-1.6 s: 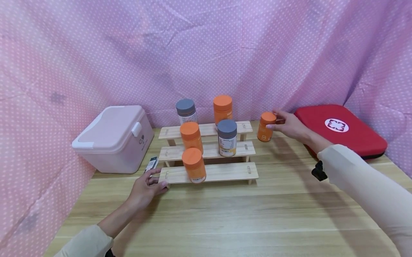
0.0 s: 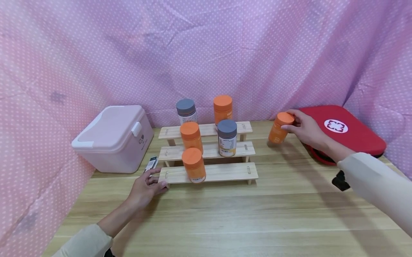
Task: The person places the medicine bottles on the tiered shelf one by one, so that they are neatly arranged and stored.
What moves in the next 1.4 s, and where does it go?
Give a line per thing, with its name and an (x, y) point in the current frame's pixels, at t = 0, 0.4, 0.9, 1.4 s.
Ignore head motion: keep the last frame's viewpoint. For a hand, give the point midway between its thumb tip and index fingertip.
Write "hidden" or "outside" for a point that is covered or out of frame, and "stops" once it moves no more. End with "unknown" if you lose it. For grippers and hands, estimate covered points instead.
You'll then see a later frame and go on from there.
orange medicine bottle: (281, 128) (293, 135) (286, 150) (260, 157)
right hand: (283, 120) (297, 127) (291, 143) (261, 151)

